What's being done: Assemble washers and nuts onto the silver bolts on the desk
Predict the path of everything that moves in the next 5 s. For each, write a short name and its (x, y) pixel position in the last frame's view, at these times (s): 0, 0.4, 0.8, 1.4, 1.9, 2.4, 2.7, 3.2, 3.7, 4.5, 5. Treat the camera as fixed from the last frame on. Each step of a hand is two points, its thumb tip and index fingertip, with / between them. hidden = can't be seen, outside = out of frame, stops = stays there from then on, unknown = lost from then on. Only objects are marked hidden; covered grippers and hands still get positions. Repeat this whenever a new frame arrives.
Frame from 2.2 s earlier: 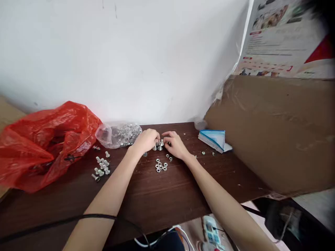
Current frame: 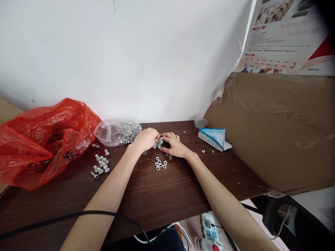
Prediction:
silver bolt: hidden hidden hidden (162, 139) (160, 140) (162, 131) (159, 134) (151, 130) (150, 133) (154, 136) (155, 137)
left hand: (157, 139)/(159, 141) (156, 140)/(160, 141) (153, 136)/(159, 134) (147, 133)/(154, 133) (148, 136)/(154, 136) (156, 136)/(158, 132) (158, 137)/(160, 134) (153, 133)/(154, 129) (151, 135)/(151, 132) (153, 137)/(155, 136) (153, 138)/(156, 137)

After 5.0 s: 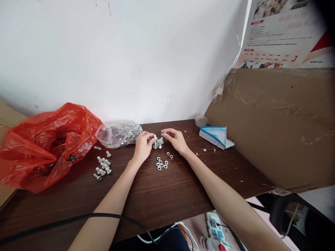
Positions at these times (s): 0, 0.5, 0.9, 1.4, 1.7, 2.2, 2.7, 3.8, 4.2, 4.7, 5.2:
silver bolt: (163, 134) (161, 137) (160, 138) (164, 141) (164, 141) (161, 143) (159, 143) (159, 142) (159, 141) (167, 143) (166, 143)
right hand: (164, 134)/(161, 132) (162, 137)/(159, 134) (163, 137)/(158, 136) (164, 138)/(160, 137) (165, 138)/(159, 138) (167, 140)/(161, 144) (162, 141)/(158, 142) (160, 145)/(157, 140) (159, 146)/(156, 139) (170, 144)/(168, 144) (166, 144)/(164, 144)

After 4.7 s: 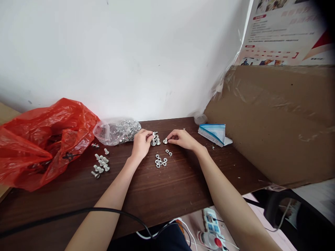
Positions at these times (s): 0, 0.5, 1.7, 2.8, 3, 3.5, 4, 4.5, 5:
silver bolt: (165, 141) (164, 141) (158, 134) (158, 134) (158, 134) (158, 134) (158, 134) (158, 133) (168, 133)
left hand: (153, 135)/(155, 135) (153, 135)/(154, 135) (153, 135)/(155, 134) (147, 134)/(153, 129) (144, 138)/(150, 129) (144, 141)/(149, 132) stops
right hand: (168, 141)/(167, 141) (164, 141)/(163, 141) (159, 134)/(156, 133) (169, 129)/(163, 127) (169, 133)/(158, 130) (161, 132)/(151, 134) (163, 130)/(155, 134) (163, 136)/(156, 135) (166, 138)/(166, 137)

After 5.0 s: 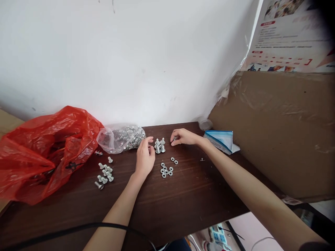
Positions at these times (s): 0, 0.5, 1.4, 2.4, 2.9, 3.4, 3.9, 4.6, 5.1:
silver bolt: (174, 140) (170, 134) (174, 133) (173, 140) (167, 141) (164, 140) (163, 140) (163, 141) (165, 141)
left hand: (151, 147)/(154, 138) (162, 145)/(164, 136) (157, 140)/(158, 136) (155, 142)/(156, 140) (157, 144)/(159, 142) stops
right hand: (172, 145)/(171, 143) (171, 133)/(169, 132) (174, 136)/(172, 128) (174, 140)/(174, 140) (170, 137)/(168, 137) (165, 143)/(165, 142) (164, 143)/(163, 143) (164, 143)/(163, 143) (169, 139)/(166, 138)

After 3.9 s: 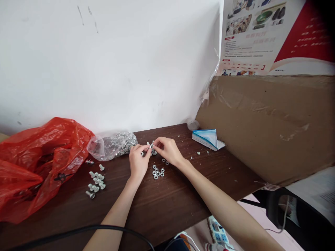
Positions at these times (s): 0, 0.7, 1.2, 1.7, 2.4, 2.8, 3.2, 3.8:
silver bolt: (150, 147) (149, 147) (149, 147) (149, 146) (144, 142) (142, 142) (141, 144) hidden
left hand: (150, 148)/(151, 147) (149, 148)/(151, 147) (149, 148)/(151, 147) (149, 148)/(150, 147) (145, 143)/(146, 143) (142, 143)/(144, 142) (140, 143)/(141, 143) (148, 152)/(147, 155)
right hand: (154, 147)/(153, 147) (154, 146)/(154, 147) (158, 143)/(156, 142) (155, 146)/(153, 147) (154, 147)/(153, 148) (155, 146)/(153, 147) (159, 141)/(157, 141) (160, 150)/(156, 152)

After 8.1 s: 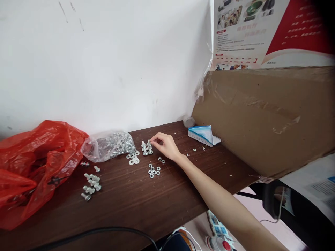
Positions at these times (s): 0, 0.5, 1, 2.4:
silver bolt: hidden hidden (145, 147) (161, 135)
right hand: (152, 141)/(151, 143) (155, 137)/(154, 136) (157, 131)/(156, 134) (161, 133)/(162, 133)

